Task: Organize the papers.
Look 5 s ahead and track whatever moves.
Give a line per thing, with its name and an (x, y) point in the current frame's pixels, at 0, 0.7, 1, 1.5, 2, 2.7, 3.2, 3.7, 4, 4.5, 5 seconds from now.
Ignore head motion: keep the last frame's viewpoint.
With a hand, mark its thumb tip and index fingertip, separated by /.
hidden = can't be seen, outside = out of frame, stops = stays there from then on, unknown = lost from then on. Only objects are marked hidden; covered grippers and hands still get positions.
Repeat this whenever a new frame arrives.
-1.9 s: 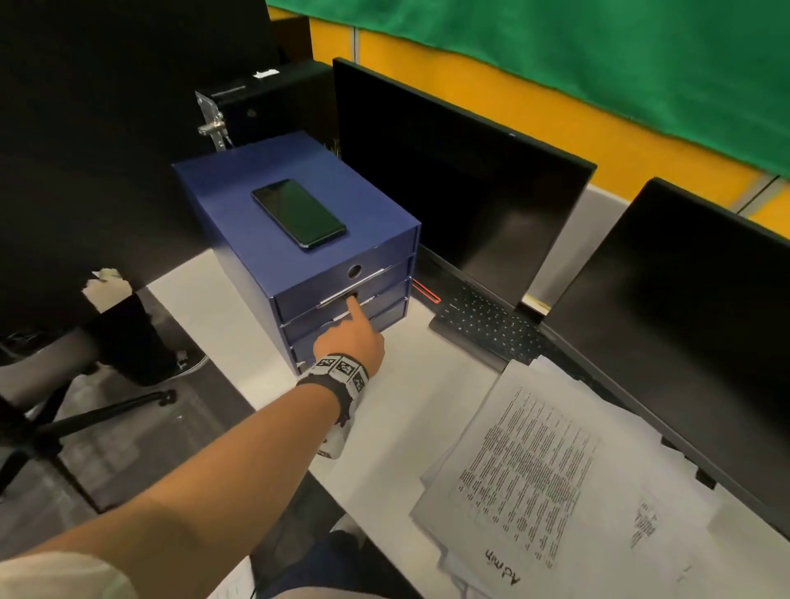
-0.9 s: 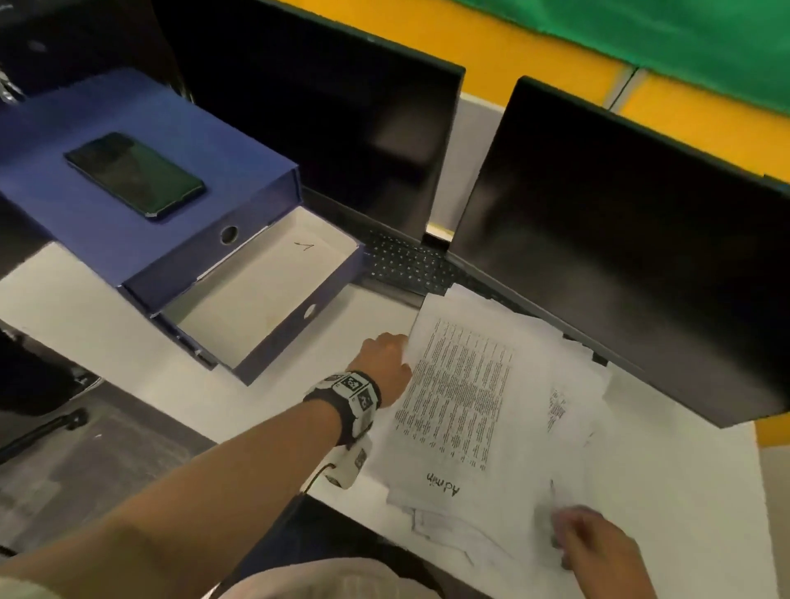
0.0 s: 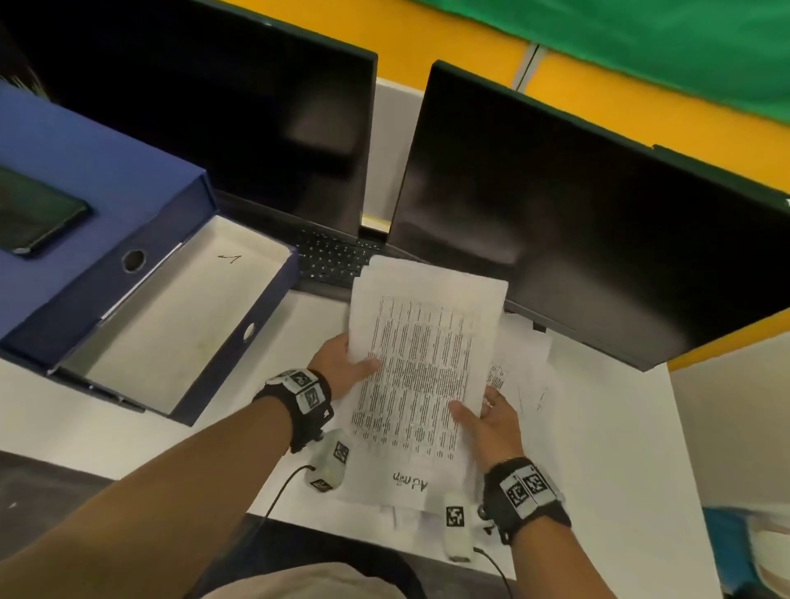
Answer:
stack of printed papers: (417, 377) (373, 366) (377, 367) (402, 380) (458, 358) (379, 382) (372, 380) (371, 373) (402, 374) (480, 317) (401, 381)
left hand: (380, 359)/(370, 346) (334, 345)/(332, 340) (333, 344)/(331, 339) (320, 347)/(317, 343) (348, 344)/(354, 357) (323, 354)/(301, 329) (308, 356)/(294, 331) (300, 345)/(300, 330) (306, 347)/(306, 332) (354, 350)/(348, 346) (361, 358)/(338, 346)
right hand: (451, 405)/(462, 388) (437, 407)/(511, 391) (456, 412)/(483, 406) (524, 392)/(529, 401) (530, 356)/(530, 355) (450, 403)/(504, 391) (442, 396)/(490, 400) (477, 397)/(491, 403) (544, 367)/(555, 382) (572, 314)/(583, 322) (445, 396)/(470, 374)

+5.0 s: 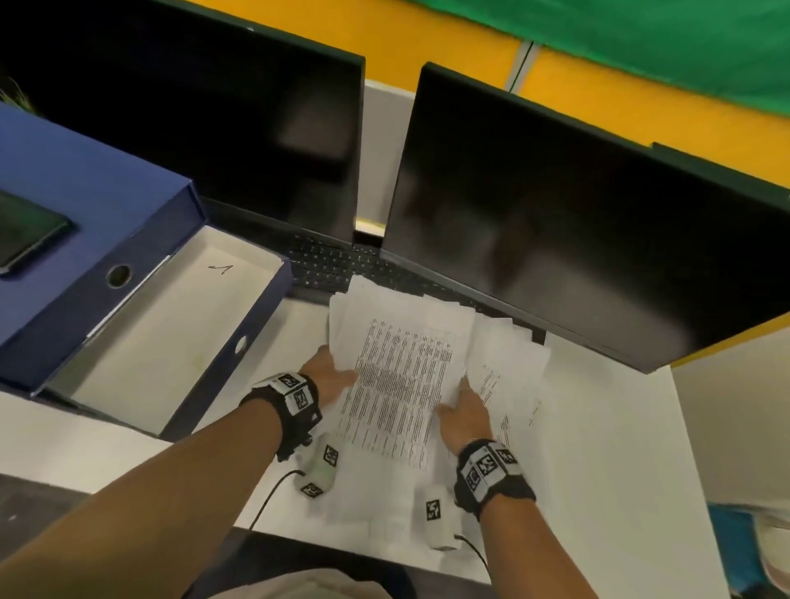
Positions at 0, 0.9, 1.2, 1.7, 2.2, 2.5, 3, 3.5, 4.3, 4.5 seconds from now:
stack of printed papers: (399, 389) (431, 324) (435, 321) (438, 300) (402, 248) (416, 249) (398, 391) (446, 341) (392, 392) (388, 389)
left hand: (358, 367)/(334, 354) (384, 319)/(373, 289) (387, 331)/(373, 300) (371, 297)/(367, 290) (339, 251)/(338, 240) (346, 248)/(346, 234) (353, 349)/(342, 352) (340, 336)/(335, 347) (352, 370)/(337, 356) (341, 369)/(333, 352)
right hand: (445, 403)/(469, 380) (477, 337)/(495, 319) (466, 351)/(485, 335) (444, 410)/(509, 418) (426, 415)/(512, 420) (454, 428)/(484, 424) (540, 400)/(545, 398) (547, 331)/(557, 328) (467, 423)/(524, 411) (482, 419)/(505, 416)

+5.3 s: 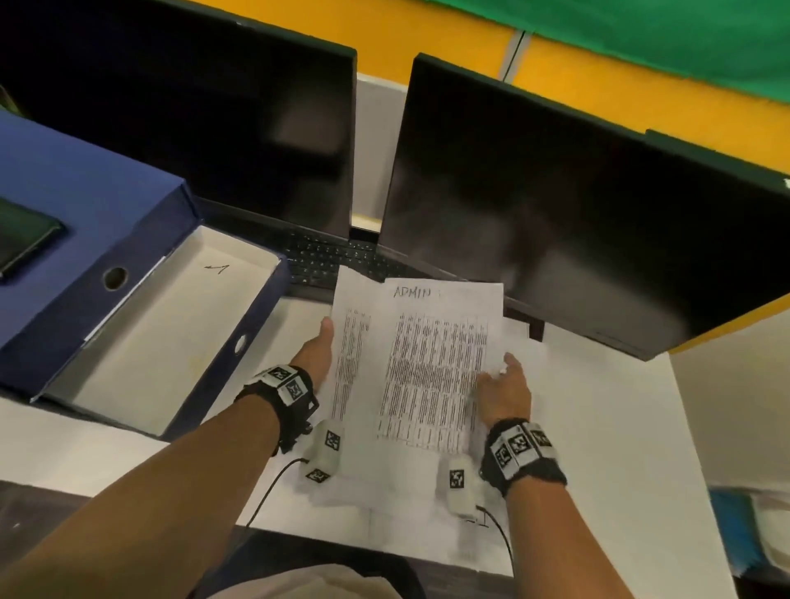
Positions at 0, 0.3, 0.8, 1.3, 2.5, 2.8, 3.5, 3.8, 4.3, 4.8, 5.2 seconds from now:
stack of printed papers: (420, 383) (396, 390) (393, 392) (400, 390) (401, 389) (449, 313) (442, 318) (434, 285) (414, 237) (413, 331) (469, 349)
left hand: (332, 319)/(335, 342) (352, 363)/(338, 350) (349, 364)/(335, 350) (334, 363)/(321, 350) (357, 364)/(347, 342) (380, 308)/(375, 281) (389, 312)/(376, 280) (376, 284)/(371, 272) (356, 251)/(351, 233) (363, 310)/(354, 311) (351, 358)/(341, 356)
right hand: (482, 375)/(498, 355) (486, 407)/(530, 415) (468, 410)/(527, 412) (537, 368)/(546, 378) (439, 394)/(480, 378) (487, 333)/(501, 337) (487, 331)/(513, 308) (442, 416)/(516, 405) (438, 406)/(497, 406) (549, 382)/(556, 384) (546, 333)/(569, 328)

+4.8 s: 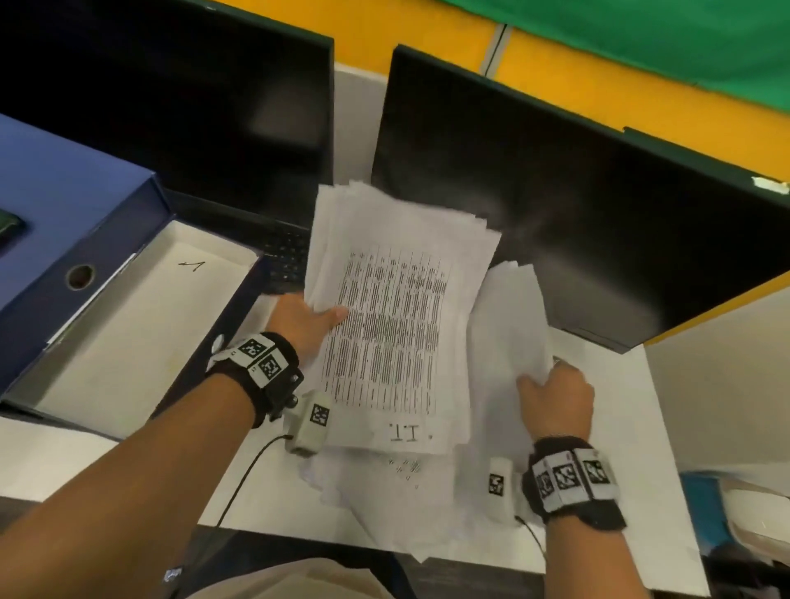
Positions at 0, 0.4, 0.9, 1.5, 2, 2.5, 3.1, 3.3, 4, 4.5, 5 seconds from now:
stack of printed papers: (395, 327) (452, 345) (381, 381) (377, 385) (492, 324) (400, 390) (387, 365) (418, 303) (420, 304) (430, 297) (415, 267)
left hand: (344, 307)/(335, 308) (333, 355)/(323, 353) (330, 356)/(313, 349) (310, 362)/(298, 351) (315, 362)/(301, 356) (314, 333)/(298, 346) (334, 344)/(331, 318) (344, 300)/(344, 271) (361, 264)/(347, 242) (365, 304)/(354, 283) (355, 285)/(351, 275)
right hand: (529, 376)/(535, 378) (526, 328)/(548, 323) (461, 406)/(499, 416) (503, 385)/(516, 390) (598, 287)/(612, 259) (456, 368)/(473, 358) (419, 374)/(460, 350) (467, 326)/(475, 315) (485, 307)/(509, 280) (447, 339)/(475, 323) (409, 414)/(489, 408)

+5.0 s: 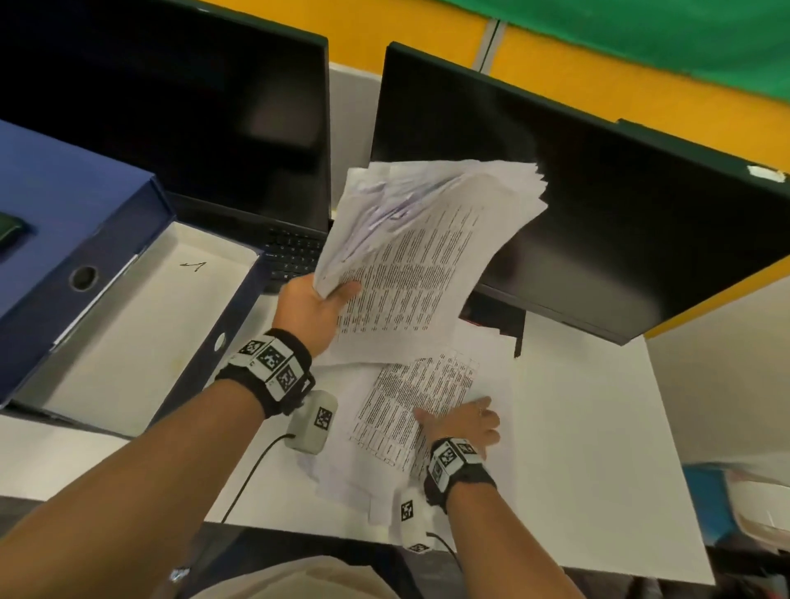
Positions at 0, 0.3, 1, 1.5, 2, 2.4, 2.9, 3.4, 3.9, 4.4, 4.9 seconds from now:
stack of printed papers: (413, 262) (398, 247) (432, 349) (383, 378) (378, 378) (377, 377) (373, 377) (443, 338) (364, 378) stops
left hand: (355, 281)/(351, 272) (342, 272)/(342, 261) (325, 344)/(318, 352) (327, 365)/(305, 343) (321, 364)/(307, 346) (318, 364)/(306, 347) (311, 363)/(297, 346) (311, 360)/(300, 347) (324, 370)/(297, 354) (319, 371)/(296, 353) (313, 370)/(296, 357)
right hand: (411, 409)/(491, 402) (435, 411)/(475, 399) (495, 339)/(502, 334) (465, 417)/(510, 415) (458, 420)/(479, 422) (456, 415)/(478, 419) (502, 383)/(514, 376) (534, 295)/(540, 280) (434, 362)/(465, 356) (450, 405)/(491, 419) (457, 407)/(485, 408)

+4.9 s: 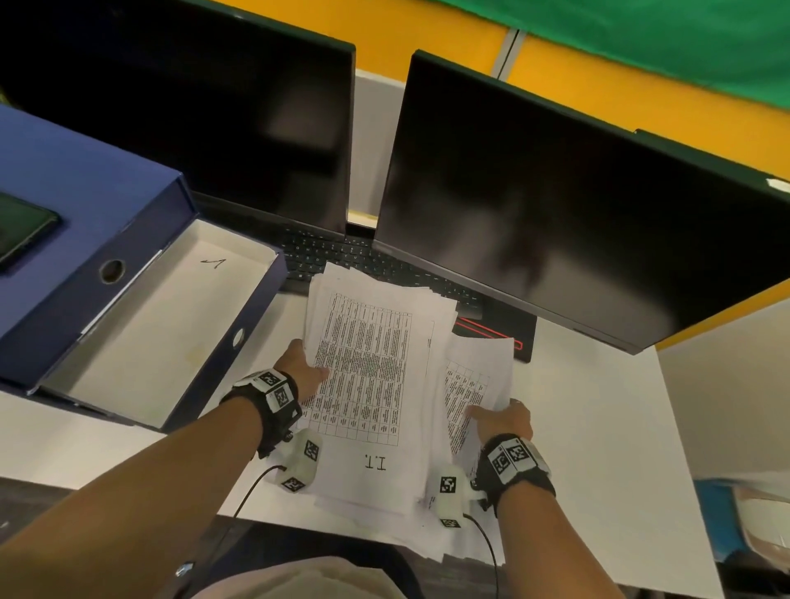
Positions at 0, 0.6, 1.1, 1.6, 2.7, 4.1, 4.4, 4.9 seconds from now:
stack of printed papers: (373, 380) (374, 380) (448, 361) (402, 388) (457, 314) (464, 318) (452, 310) (448, 310)
left hand: (324, 369)/(308, 356) (314, 368)/(300, 353) (336, 350)/(333, 361) (354, 347)/(332, 346) (386, 269)/(368, 239) (415, 214)/(416, 211) (387, 200)/(390, 205) (401, 200)/(401, 203)
right hand: (467, 411)/(494, 413) (524, 378)/(539, 388) (513, 326)/(520, 316) (451, 393)/(480, 375) (499, 315)/(554, 280) (508, 310)/(543, 285) (536, 275)/(564, 249) (560, 262)/(555, 261)

